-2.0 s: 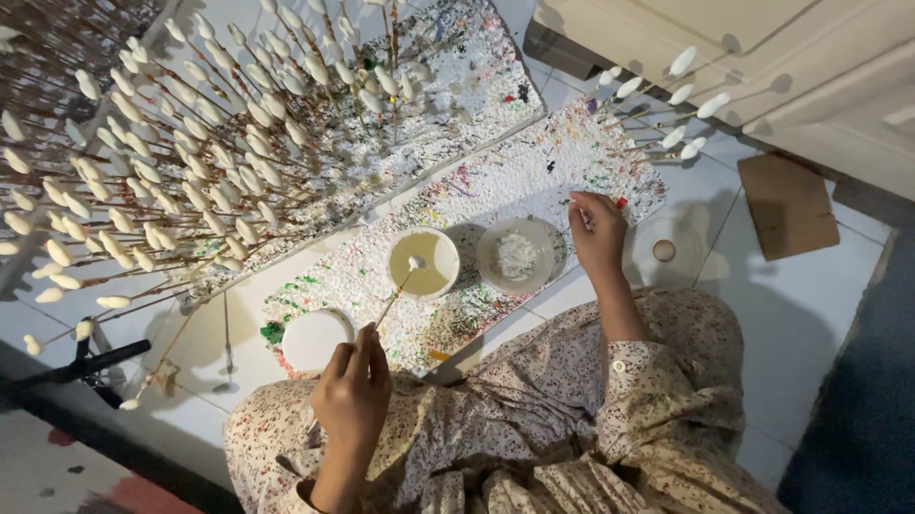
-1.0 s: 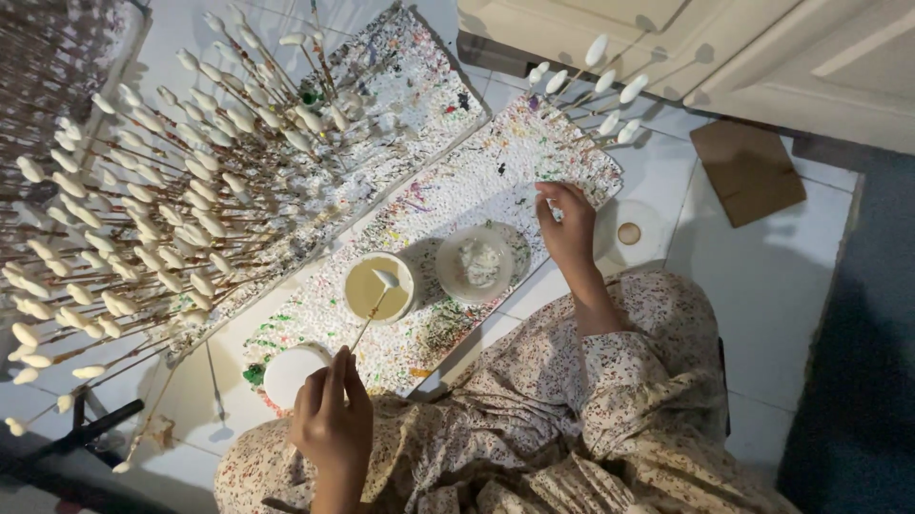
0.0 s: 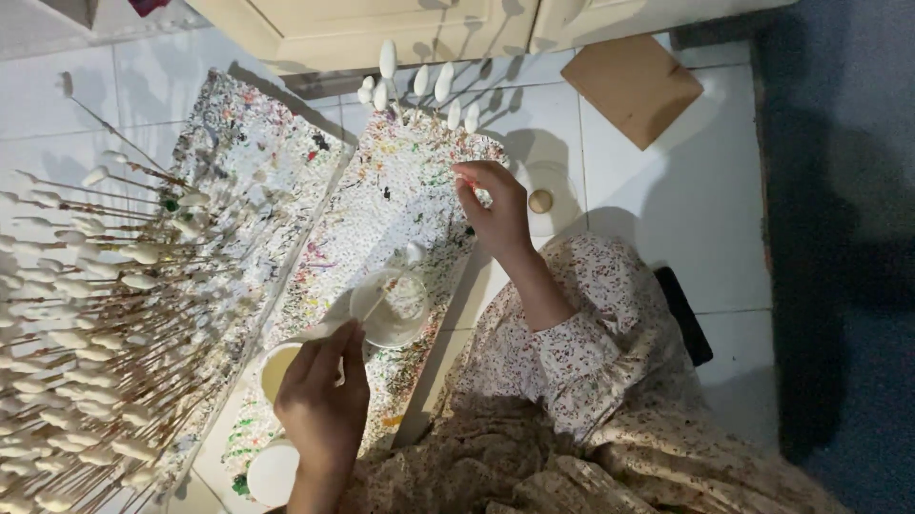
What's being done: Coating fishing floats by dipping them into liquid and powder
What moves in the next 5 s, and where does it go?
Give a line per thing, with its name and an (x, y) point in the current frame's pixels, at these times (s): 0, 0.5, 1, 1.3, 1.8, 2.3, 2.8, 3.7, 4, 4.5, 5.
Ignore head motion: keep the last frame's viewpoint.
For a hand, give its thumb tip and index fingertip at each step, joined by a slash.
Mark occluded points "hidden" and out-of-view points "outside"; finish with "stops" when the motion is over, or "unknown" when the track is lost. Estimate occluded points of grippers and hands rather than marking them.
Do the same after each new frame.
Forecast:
fishing float with white bulb and thin stem: (380, 297) (417, 343) (404, 329) (397, 322) (387, 312) (392, 309) (377, 344) (394, 370) (394, 366) (395, 354) (393, 352)
left hand: (352, 338)/(347, 326) (373, 359)/(382, 365) (376, 328)/(378, 335) (368, 316)/(358, 351) (370, 333)/(371, 340) (376, 329)/(376, 327) (356, 394)/(355, 375) (388, 400)/(377, 388) (388, 400)/(379, 386) (392, 397)/(383, 381) (388, 391)/(385, 380)
right hand: (459, 188)/(454, 169) (516, 167)/(518, 149) (522, 172)/(520, 151) (523, 177)/(520, 157) (517, 175)/(513, 156) (512, 173)/(507, 154) (509, 176)/(505, 160) (486, 185)/(478, 167) (483, 186)/(476, 172) (483, 192)/(471, 175) (472, 193)/(460, 182)

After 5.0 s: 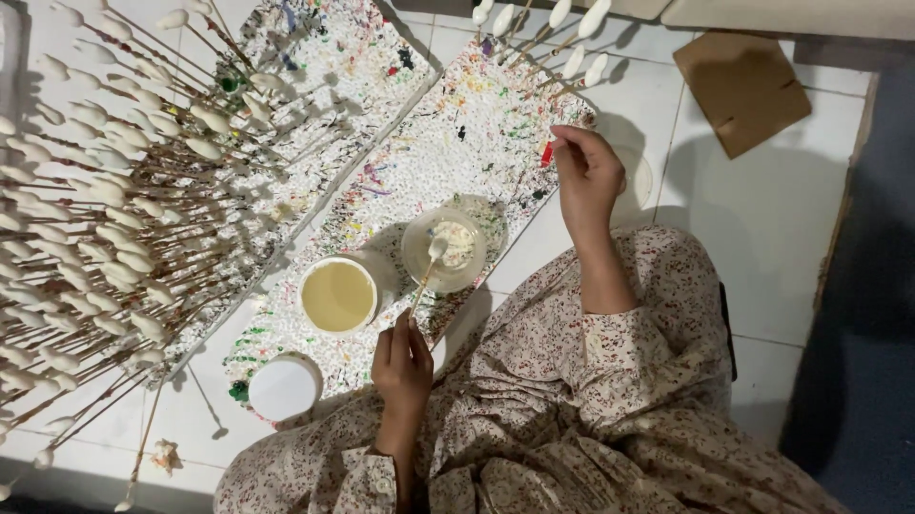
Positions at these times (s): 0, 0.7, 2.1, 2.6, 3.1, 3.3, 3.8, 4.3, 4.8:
fishing float with white bulb and thin stem: (422, 287) (422, 277) (456, 322) (570, 172) (621, 109) (619, 103) (612, 102) (604, 95) (602, 94)
left hand: (407, 323)/(408, 311) (410, 315)/(410, 304) (455, 311)/(461, 304) (452, 273)/(451, 264) (448, 264)/(451, 259) (449, 267)/(452, 260) (450, 272)/(454, 266) stops
right hand: (558, 146)/(553, 130) (523, 162)/(517, 151) (471, 325)/(460, 310) (556, 174)/(566, 166) (612, 111)/(614, 104) (609, 107)/(609, 104) (604, 110)/(601, 105) (598, 98)/(594, 101) (594, 99)/(594, 99)

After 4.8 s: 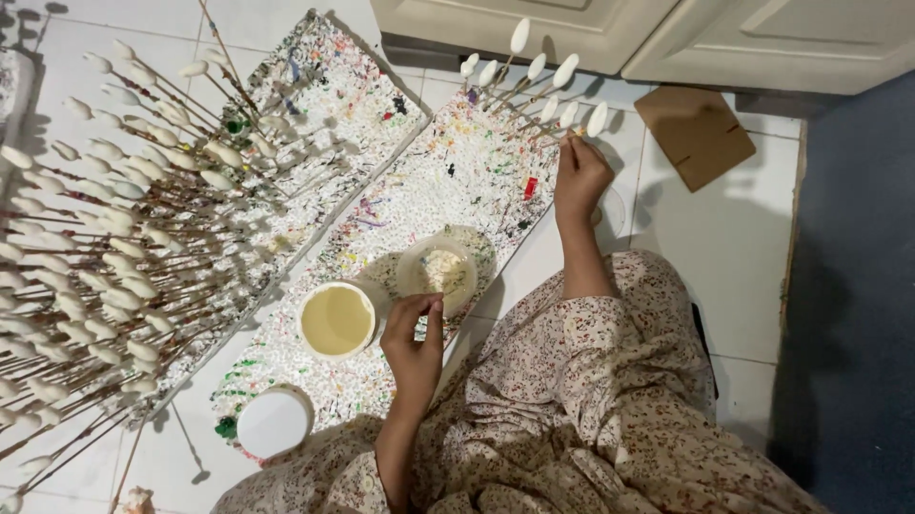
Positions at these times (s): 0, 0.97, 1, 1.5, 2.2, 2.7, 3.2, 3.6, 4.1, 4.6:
fishing float with white bulb and thin stem: (569, 134) (548, 150) stops
fishing float with white bulb and thin stem: hidden hidden hidden hidden (222, 289) (207, 281) (284, 368) (315, 344) hidden hidden
left hand: (438, 302)/(439, 297) (350, 323)/(349, 319) (332, 325)/(331, 321) (250, 305)/(244, 299) (232, 290)/(231, 281) (233, 285)/(244, 285) (273, 398)/(276, 383) (294, 371)/(304, 360) (334, 322)/(343, 323) (340, 320)/(343, 319)
right hand: (563, 139)/(563, 139) (461, 227)/(454, 219) (453, 231)/(445, 222) (385, 272)/(370, 266) (415, 259)/(402, 255) (438, 260)/(426, 257) (476, 254)/(467, 251) stops

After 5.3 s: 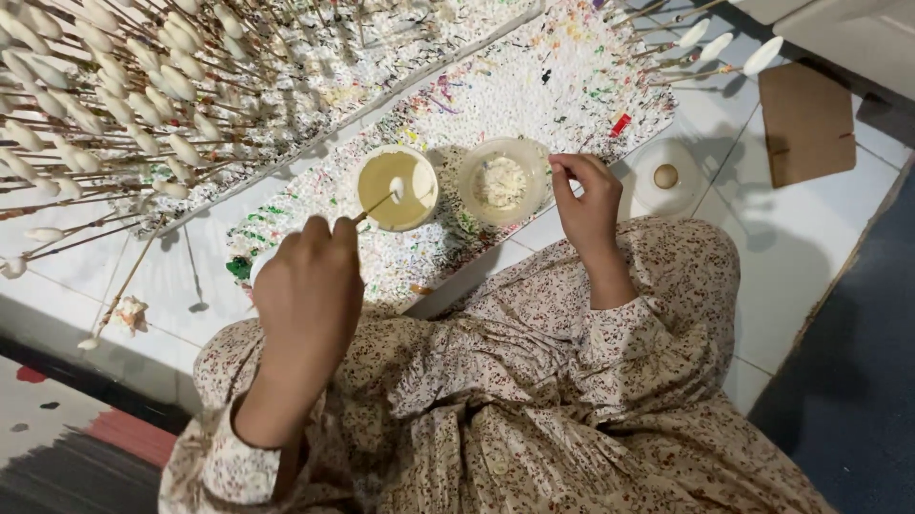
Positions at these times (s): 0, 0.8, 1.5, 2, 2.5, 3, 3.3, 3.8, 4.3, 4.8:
fishing float with white bulb and thin stem: (363, 214) (372, 233) (376, 227) (375, 230) (341, 243) (368, 230) (368, 228) (373, 228) (367, 222) (376, 240)
left hand: (317, 254)/(335, 242) (350, 283)/(353, 276) (350, 270)/(358, 263) (351, 277)/(358, 264) (337, 294)/(334, 286) (341, 283)/(351, 280) (348, 280)/(354, 270) (339, 279)/(345, 262) (331, 277)/(343, 261) (347, 280)/(343, 274)

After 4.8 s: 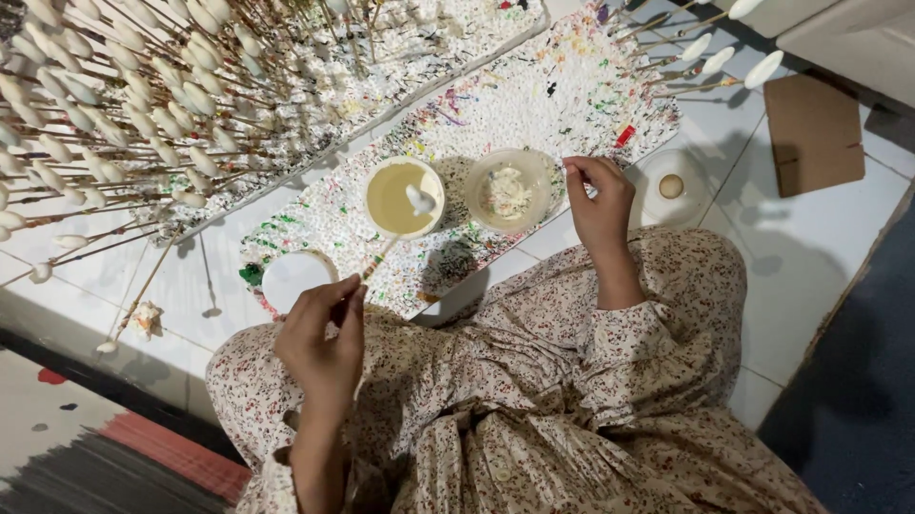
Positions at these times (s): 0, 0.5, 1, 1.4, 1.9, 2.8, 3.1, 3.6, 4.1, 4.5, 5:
fishing float with white bulb and thin stem: (386, 248) (439, 301) (428, 224) hidden hidden hidden (475, 224) stops
left hand: (358, 287)/(354, 281) (386, 314)/(398, 316) (383, 225)/(386, 225) (509, 196)/(518, 203) (504, 184)/(517, 197) (481, 198)/(488, 210) (444, 255)/(447, 253) (451, 261)/(449, 259) stops
right hand: (573, 169)/(566, 164) (577, 167)/(570, 161) (587, 165)/(583, 158) (606, 156)/(600, 151) (604, 155)/(600, 148) (605, 154)/(602, 147) (602, 150)/(600, 142) (600, 153)/(597, 145) (598, 152)/(595, 145) (598, 153)/(594, 146) (606, 159)/(602, 150)

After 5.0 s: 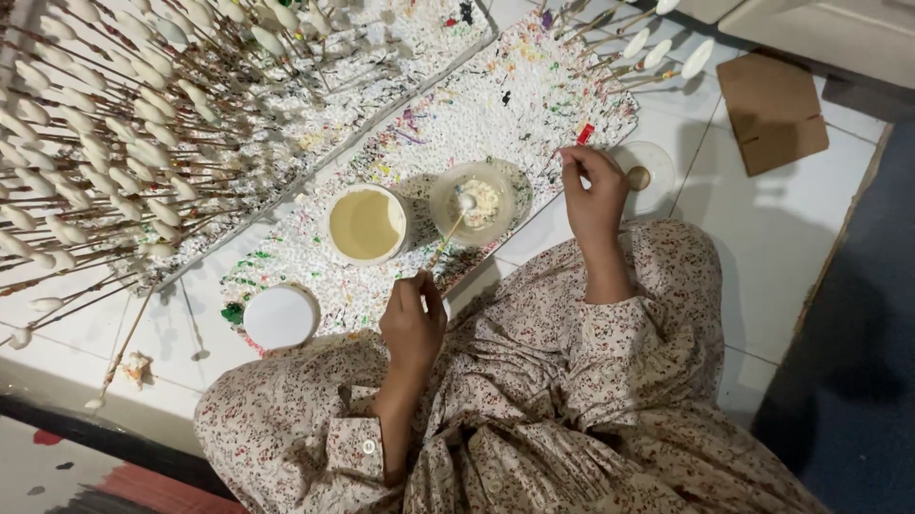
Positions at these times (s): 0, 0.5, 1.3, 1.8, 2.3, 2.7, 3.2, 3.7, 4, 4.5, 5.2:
fishing float with white bulb and thin stem: (446, 237) (445, 238) (464, 235) (479, 220) (706, 123) (740, 79) (723, 78) (707, 82) (703, 82) (695, 86) (675, 95)
left hand: (425, 278)/(426, 278) (426, 278)/(422, 273) (443, 278)/(437, 281) (457, 277)/(439, 276) (439, 272)/(437, 269) (445, 273)/(444, 269) (448, 273)/(447, 271) (450, 275)/(449, 271) (449, 275)/(446, 270) (448, 273)/(446, 271) (317, 267)/(315, 271)
right hand: (568, 159)/(563, 151) (567, 161)/(562, 152) (480, 235)/(476, 226) (467, 238)/(465, 235) (675, 134)/(685, 126) (718, 84)/(730, 72) (699, 87)/(708, 78) (685, 88)/(682, 103) (680, 88)/(678, 87) (663, 104)/(679, 91) (557, 148)/(554, 137)

